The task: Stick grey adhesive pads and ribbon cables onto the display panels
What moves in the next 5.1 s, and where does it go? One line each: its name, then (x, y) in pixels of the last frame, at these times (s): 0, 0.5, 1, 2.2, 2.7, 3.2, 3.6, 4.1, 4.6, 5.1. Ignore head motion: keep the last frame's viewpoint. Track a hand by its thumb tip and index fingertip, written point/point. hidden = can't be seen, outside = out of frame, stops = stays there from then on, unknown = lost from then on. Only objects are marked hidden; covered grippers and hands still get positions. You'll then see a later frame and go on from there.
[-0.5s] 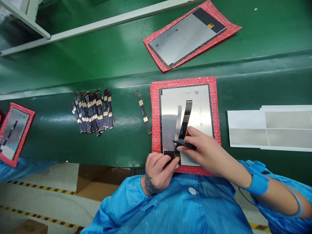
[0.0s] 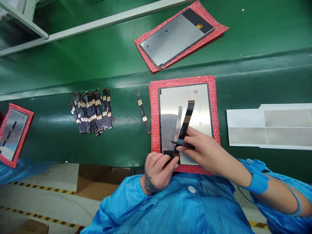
black tweezers: hidden (182, 144) (224, 142) (277, 20) (233, 47) outside outside outside outside outside
display panel on red bubble wrap: (185, 124) (185, 124) (186, 127) (248, 8) outside stops
display panel on red bubble wrap: (178, 37) (178, 37) (178, 37) hidden outside hidden (192, 127) (189, 121) stops
black ribbon cable with gold bands: hidden (182, 123) outside stops
grey adhesive pad: (248, 136) (248, 136) (248, 136) (248, 136) (248, 136) (248, 136) (248, 136) (248, 136) (248, 136) (253, 140)
left hand: (174, 163)/(177, 159) (177, 165)/(178, 154) (159, 148)/(153, 146) unknown

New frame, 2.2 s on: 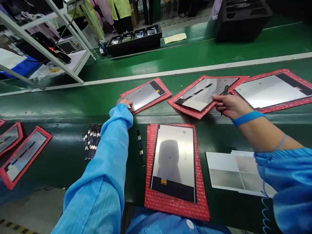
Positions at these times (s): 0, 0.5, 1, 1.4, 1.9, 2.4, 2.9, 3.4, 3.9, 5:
black tweezers: (225, 99) (200, 112) (255, 152) outside (305, 212) (293, 203) (282, 196) (301, 231) outside (236, 206)
display panel on red bubble wrap: (205, 94) (189, 98) stops
display panel on red bubble wrap: hidden (115, 68) hidden (177, 165) (175, 159) stops
grey adhesive pad: (226, 179) (226, 179) (226, 179) (226, 179) (226, 179) (226, 179) (233, 183) (235, 184) (207, 209) (185, 187)
right hand: (208, 95)/(219, 96) (183, 109)/(185, 114) unknown

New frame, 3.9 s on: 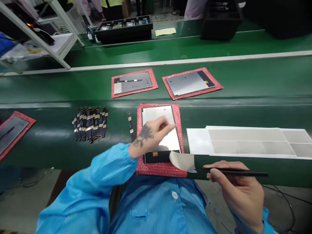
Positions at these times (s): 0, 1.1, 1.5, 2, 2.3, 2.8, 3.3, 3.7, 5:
black tweezers: (232, 172) (204, 160) (204, 160) (203, 161) (204, 161) (203, 161) (203, 160) (234, 163) (179, 100)
display panel on red bubble wrap: (191, 83) (191, 83) (191, 83) (191, 83) (191, 83) (191, 83) (191, 83) (191, 83) (160, 90)
grey adhesive pad: (183, 161) (169, 155) (169, 155) (170, 155) (170, 154) (170, 155) (171, 156) (172, 154) (164, 155)
left hand: (177, 126)/(174, 132) (159, 156)/(156, 161) (159, 156)/(156, 161) (158, 156)/(156, 161) (158, 156)/(156, 161) (156, 158)/(152, 160) (182, 175)/(179, 153) (184, 178)/(182, 155) (145, 113)/(152, 115)
right hand: (211, 167)/(214, 168) (192, 155)/(193, 158) (192, 155)/(193, 158) (191, 156)/(193, 158) (190, 156)/(194, 157) (190, 155)/(193, 158) (191, 155)/(192, 158) (227, 150)/(218, 154) (161, 90)/(170, 92)

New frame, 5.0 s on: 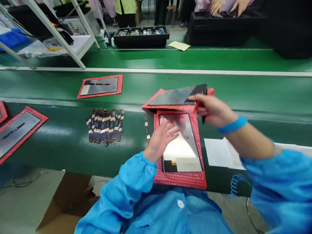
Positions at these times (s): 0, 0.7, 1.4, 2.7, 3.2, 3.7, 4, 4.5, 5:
black tweezers: (204, 110) (294, 188) (280, 154) (273, 155) (280, 152) outside (258, 160) (235, 175) (276, 200)
display panel on red bubble wrap: (176, 98) (177, 149) (179, 144) stops
grey adhesive pad: (241, 148) (241, 148) (241, 148) (241, 148) (237, 148) (243, 142) (203, 156) (192, 168) (208, 169)
left hand: (168, 120)/(173, 122) (167, 142)/(158, 136) (221, 165)/(230, 155) (229, 176)/(241, 159) (239, 179)/(246, 169) unknown
right hand: (184, 99)/(195, 102) (309, 178)/(265, 174) (273, 149)/(271, 152) (263, 149)/(262, 153) (269, 146)/(268, 150) outside/(305, 139) (245, 157)/(244, 155) (223, 171)/(225, 170) (242, 190)/(264, 190)

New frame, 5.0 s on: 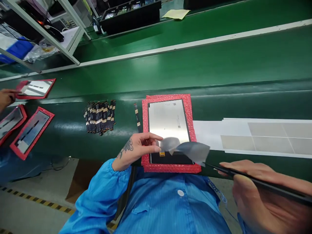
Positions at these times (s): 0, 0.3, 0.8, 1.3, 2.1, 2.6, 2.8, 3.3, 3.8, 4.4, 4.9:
black tweezers: (258, 182) (259, 165) (253, 164) (219, 162) (221, 164) (221, 164) (220, 164) (219, 164) (220, 164) (252, 173) (206, 148)
grey adhesive pad: (192, 151) (186, 151) (186, 155) (179, 155) (181, 155) (180, 155) (180, 155) (180, 155) (180, 156) (178, 154) (174, 156)
left hand: (163, 150)/(163, 142) (169, 158)/(165, 147) (172, 153)/(163, 154) (169, 154)/(160, 157) (170, 154)/(161, 157) (168, 154)/(161, 158) (167, 154)/(161, 158) (165, 154)/(161, 158) (162, 161)/(163, 154) (191, 182)/(193, 156) (151, 151)/(150, 137)
right hand: (222, 172)/(244, 171) (227, 160)/(241, 158) (224, 159)/(234, 157) (207, 158)/(210, 159) (208, 159)/(211, 160) (207, 159)/(211, 160) (206, 159)/(211, 159) (206, 158)/(211, 159) (206, 159)/(211, 159) (235, 158)/(237, 164) (201, 145)/(197, 147)

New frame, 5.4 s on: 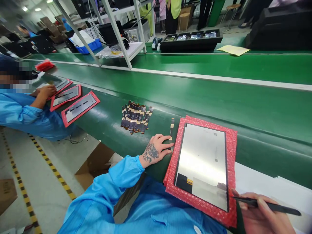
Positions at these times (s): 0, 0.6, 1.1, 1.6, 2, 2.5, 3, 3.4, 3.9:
black tweezers: (267, 205) (221, 182) (212, 176) (205, 172) (200, 174) (200, 177) (199, 178) (199, 178) (244, 183)
black ribbon cable with gold bands: (172, 133) (224, 161) (220, 160) (217, 159) (208, 159) (209, 161) (207, 161) (206, 161) (196, 161)
left hand: (170, 151)/(173, 146) (206, 192)/(209, 194) (199, 184)/(197, 172) (188, 189)/(191, 185) (185, 188)/(188, 187) (185, 188)/(188, 188) (185, 188)/(189, 188) (187, 190)/(191, 185) (171, 169)/(169, 163)
right hand: (255, 199)/(252, 198) (206, 176)/(208, 186) unknown

